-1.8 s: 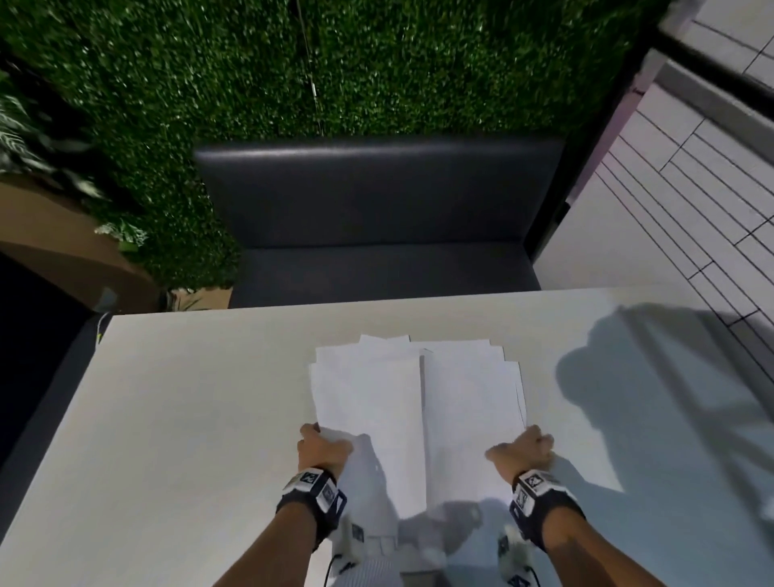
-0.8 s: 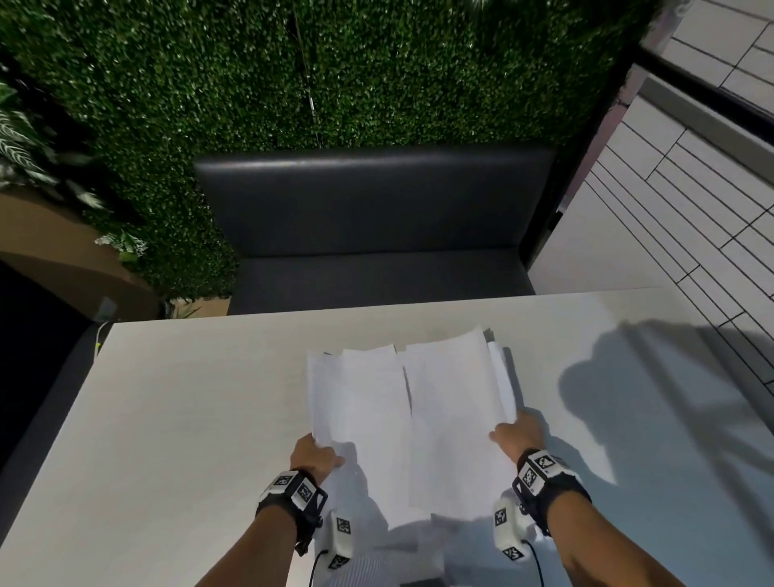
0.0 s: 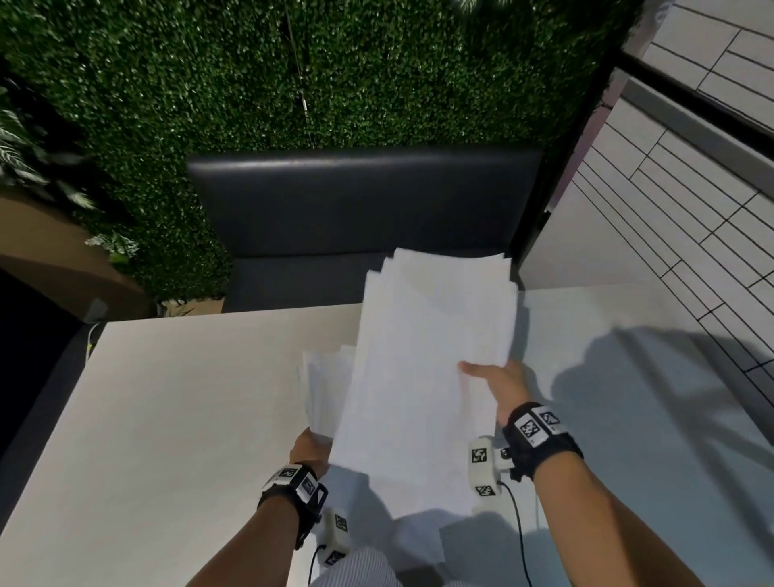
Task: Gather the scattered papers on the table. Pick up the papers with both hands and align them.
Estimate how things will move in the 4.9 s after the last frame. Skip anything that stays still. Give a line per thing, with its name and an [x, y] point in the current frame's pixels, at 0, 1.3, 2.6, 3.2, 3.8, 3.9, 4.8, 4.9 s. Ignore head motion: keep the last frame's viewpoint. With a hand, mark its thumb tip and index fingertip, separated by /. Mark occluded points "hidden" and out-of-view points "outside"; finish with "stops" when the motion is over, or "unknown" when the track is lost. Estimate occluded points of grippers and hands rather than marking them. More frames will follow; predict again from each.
stack of white papers: [417, 393] [401, 430] [415, 417] [412, 415] [421, 323] [419, 326] [385, 441] [387, 424]
left hand: [339, 446]/[327, 446] [341, 443]/[333, 426] [379, 425]/[361, 416] [375, 435]/[365, 424] [379, 351]/[364, 326] [376, 351]/[362, 328] [337, 436]/[337, 423] [345, 423]/[346, 406]
right hand: [460, 368]/[475, 360] [464, 447]/[461, 419] [441, 429]/[450, 427] [449, 420]/[453, 408] [456, 349]/[482, 346] [462, 350]/[480, 343] [450, 436]/[458, 425] [440, 428]/[460, 416]

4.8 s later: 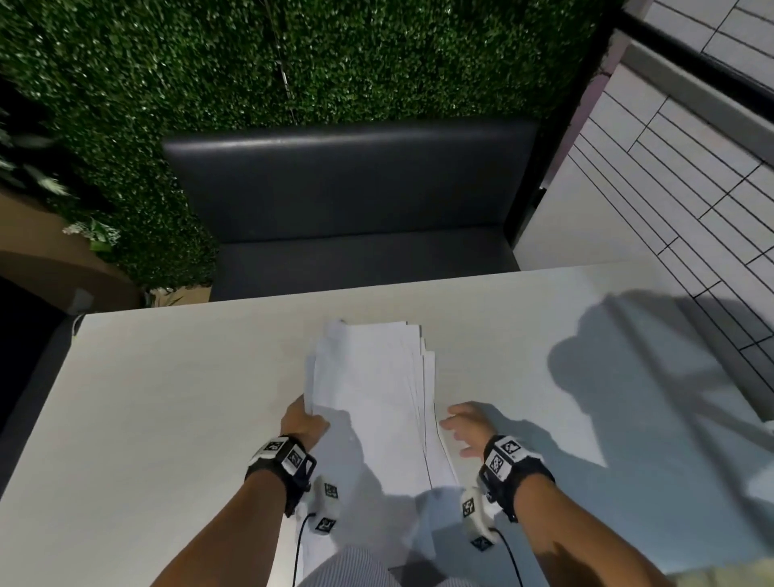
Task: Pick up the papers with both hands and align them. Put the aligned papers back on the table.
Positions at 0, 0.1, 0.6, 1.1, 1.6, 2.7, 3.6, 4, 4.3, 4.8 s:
stack of white papers: [374, 430] [375, 413] [393, 331] [400, 317] [401, 330] [407, 332] [406, 365] [411, 380] [413, 374] [409, 362]
left hand: [324, 426]/[324, 413] [331, 414]/[333, 396] [347, 353]/[343, 341] [345, 334]/[338, 320] [355, 345]/[347, 322] [364, 331]/[355, 303] [370, 366]/[359, 340] [370, 393]/[367, 370] [368, 391]/[359, 368] [366, 362]/[353, 335]
right hand: [439, 424]/[448, 412] [429, 417]/[450, 403] [429, 354]/[451, 348] [443, 337]/[460, 320] [431, 347]/[449, 326] [446, 337]/[459, 320] [436, 366]/[455, 349] [443, 388]/[445, 364] [454, 388]/[450, 364] [450, 366]/[457, 340]

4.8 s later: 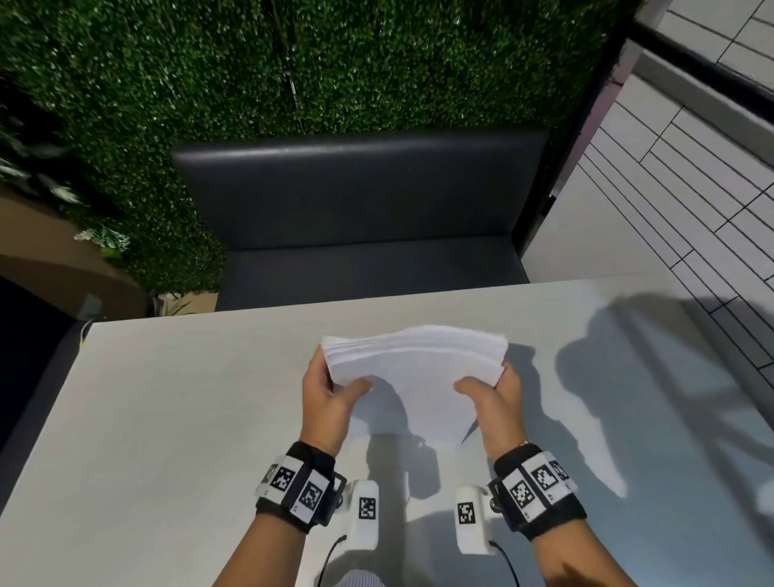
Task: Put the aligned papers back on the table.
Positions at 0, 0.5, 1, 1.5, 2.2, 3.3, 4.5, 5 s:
stack of white papers: [415, 381] [411, 378] [410, 363] [411, 354] [402, 352] [401, 426] [404, 434] [412, 387]
left hand: [371, 381]/[358, 353] [363, 389]/[354, 368] [338, 311]/[352, 334] [349, 307]/[355, 315] [326, 312]/[330, 308] [344, 386]/[335, 377] [328, 439]/[335, 405] [345, 399]/[334, 381]
right hand: [457, 386]/[464, 358] [453, 383]/[450, 359] [472, 322]/[463, 323] [468, 315]/[466, 306] [423, 313]/[412, 308] [457, 378]/[462, 352] [469, 434]/[465, 412] [466, 396]/[475, 373]

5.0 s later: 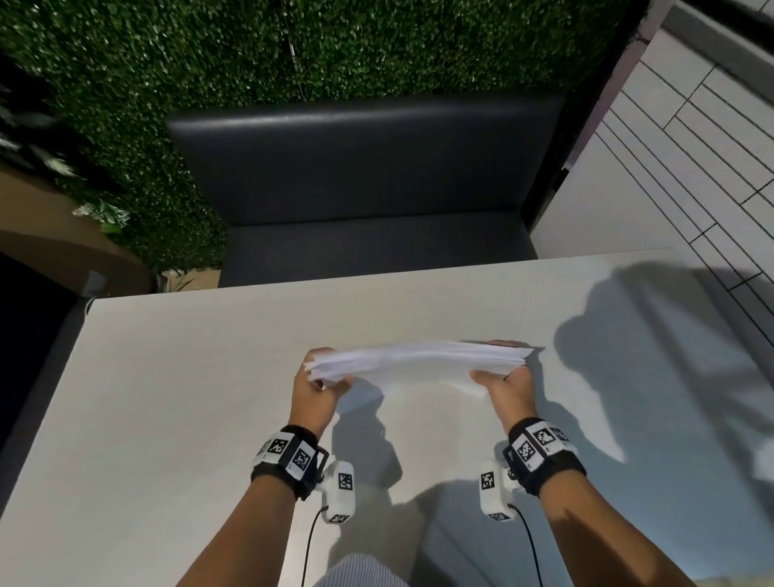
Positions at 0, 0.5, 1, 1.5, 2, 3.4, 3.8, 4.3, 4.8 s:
stack of white papers: [418, 366] [413, 340] [416, 356] [424, 312] [470, 306] [422, 345] [417, 319] [421, 326] [426, 328]
left hand: [350, 378]/[338, 359] [354, 355]/[340, 337] [359, 368]/[337, 379] [377, 352]/[364, 338] [377, 316]/[347, 307] [386, 369]/[370, 340] [382, 339]/[369, 320] [386, 335]/[376, 312] [383, 323]/[376, 300]
right hand: [474, 375]/[483, 351] [472, 352]/[486, 327] [473, 359]/[479, 338] [487, 317]/[472, 326] [512, 291]/[493, 305] [460, 365]/[466, 332] [458, 333]/[461, 328] [462, 327]/[468, 307] [468, 317]/[479, 297]

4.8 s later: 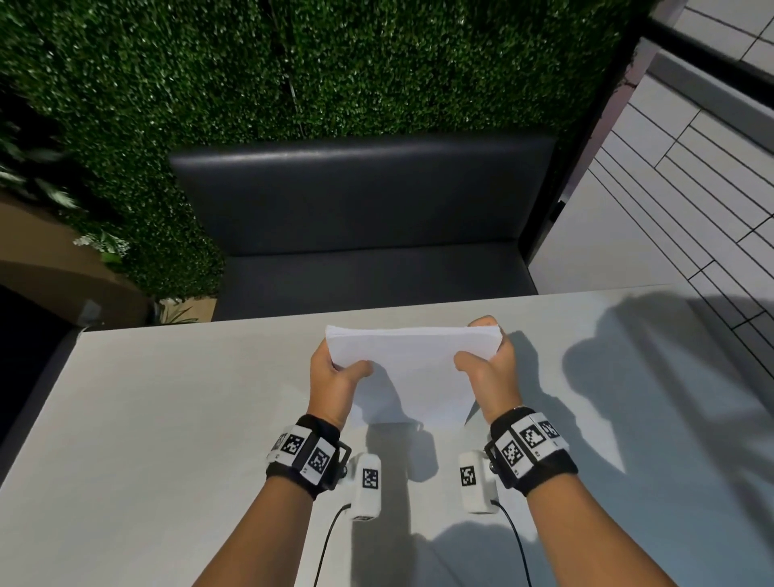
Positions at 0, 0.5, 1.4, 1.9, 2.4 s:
stack of white papers: [414, 373] [414, 373] [404, 444] [400, 447] [398, 447]
left hand: [369, 366]/[362, 343] [366, 387]/[368, 365] [364, 450]/[352, 435] [363, 456]/[339, 434] [350, 443]/[343, 441]
right hand: [458, 362]/[469, 340] [451, 385]/[452, 365] [439, 441]/[447, 425] [437, 445]/[445, 433] [448, 443]/[442, 432]

